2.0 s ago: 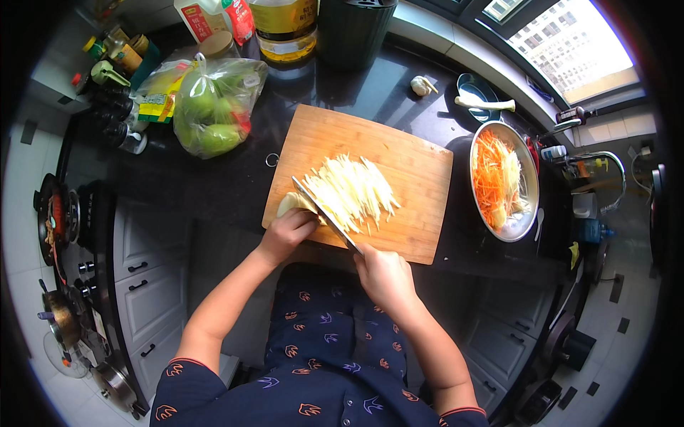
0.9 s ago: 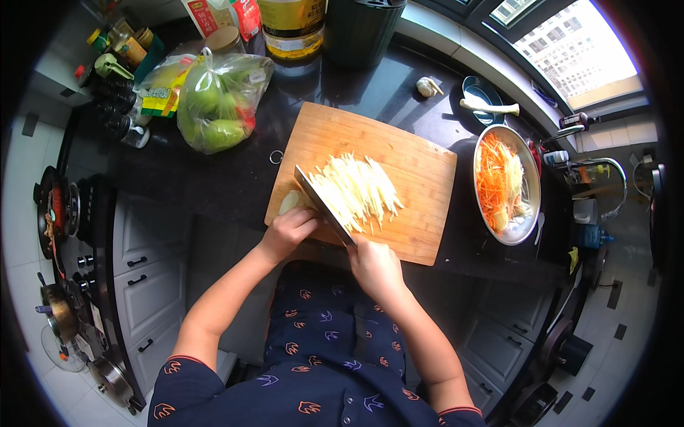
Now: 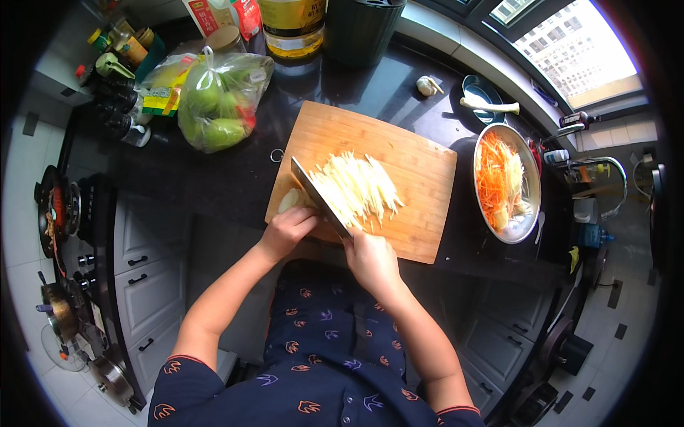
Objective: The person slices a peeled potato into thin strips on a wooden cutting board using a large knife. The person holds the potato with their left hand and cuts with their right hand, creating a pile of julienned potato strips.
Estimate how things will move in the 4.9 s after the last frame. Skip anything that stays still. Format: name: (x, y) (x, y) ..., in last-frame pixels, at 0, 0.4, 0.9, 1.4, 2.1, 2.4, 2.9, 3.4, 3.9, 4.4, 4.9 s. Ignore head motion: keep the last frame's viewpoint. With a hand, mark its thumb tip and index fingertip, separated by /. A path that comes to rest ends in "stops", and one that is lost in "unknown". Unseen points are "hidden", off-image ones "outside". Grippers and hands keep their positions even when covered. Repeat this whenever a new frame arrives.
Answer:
large kitchen cleaver: (320, 197) (328, 209) (321, 200) (329, 209) (331, 195) (336, 203) (336, 208) (337, 213) (334, 202) (336, 206) (337, 201)
left hand: (310, 223)/(316, 218) (310, 222)/(317, 217) (310, 222)/(318, 217) (312, 221)/(318, 215) (313, 221)/(322, 213) (308, 221)/(316, 214) (310, 209)/(317, 207) (310, 212)/(315, 209) stops
right hand: (348, 242)/(351, 242) (359, 254)/(362, 252) (347, 243)/(351, 244) (357, 253)/(361, 252) (353, 240)/(357, 239) (358, 251)/(364, 250) unknown

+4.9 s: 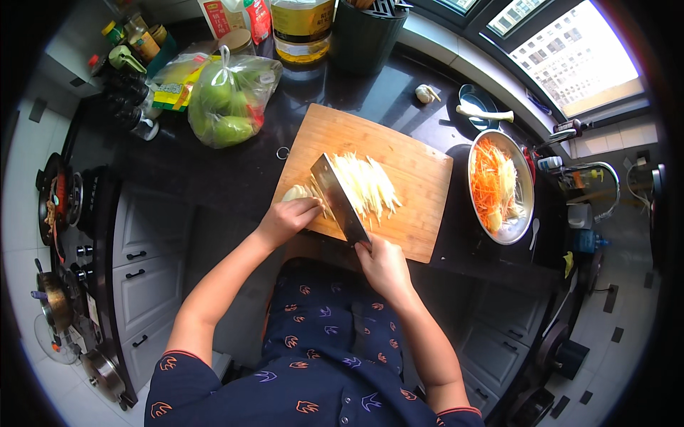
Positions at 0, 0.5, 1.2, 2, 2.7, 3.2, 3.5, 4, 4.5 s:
large kitchen cleaver: (339, 199) (335, 207) (331, 196) (335, 204) (334, 200) (334, 203) (334, 204) (353, 196) (353, 199)
left hand: (311, 213)/(319, 206) (307, 204)/(316, 200) (307, 205)/(314, 201) (309, 203)/(310, 199) (310, 202)/(312, 197) (309, 203)/(312, 198) (308, 204)/(315, 199) (299, 213)/(304, 205) (288, 224)/(292, 199)
right hand: (358, 245)/(363, 243) (358, 252)/(361, 251) (353, 239)/(356, 240) (358, 249)/(360, 246) (354, 244)/(360, 243) (356, 247)/(360, 247) (355, 249)/(358, 245) (372, 237)/(378, 239) (370, 242)/(373, 240)

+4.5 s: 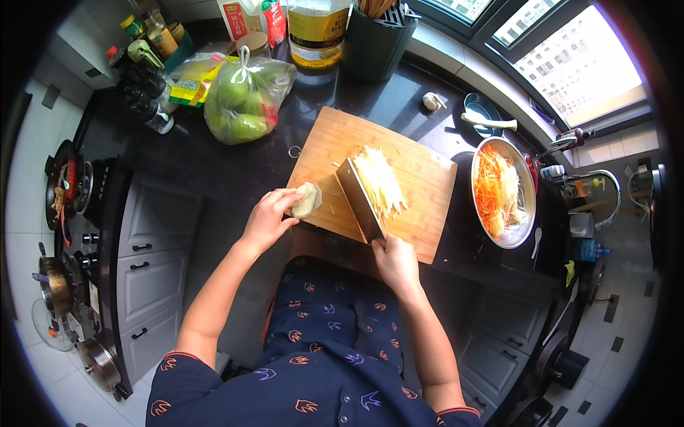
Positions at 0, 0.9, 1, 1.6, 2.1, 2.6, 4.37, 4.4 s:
large kitchen cleaver: (360, 200) (344, 201) (334, 203) (327, 203) (316, 196) (315, 198) (318, 189) (320, 187)
left hand: (296, 221)/(302, 196) (302, 201)/(315, 197) stops
right hand: (375, 241)/(378, 240) (359, 248)/(361, 244) (351, 250)/(354, 245) (343, 258)/(346, 249) (335, 254)/(340, 242) (335, 250)/(340, 243) (338, 240)/(341, 233) (338, 239)/(341, 233)

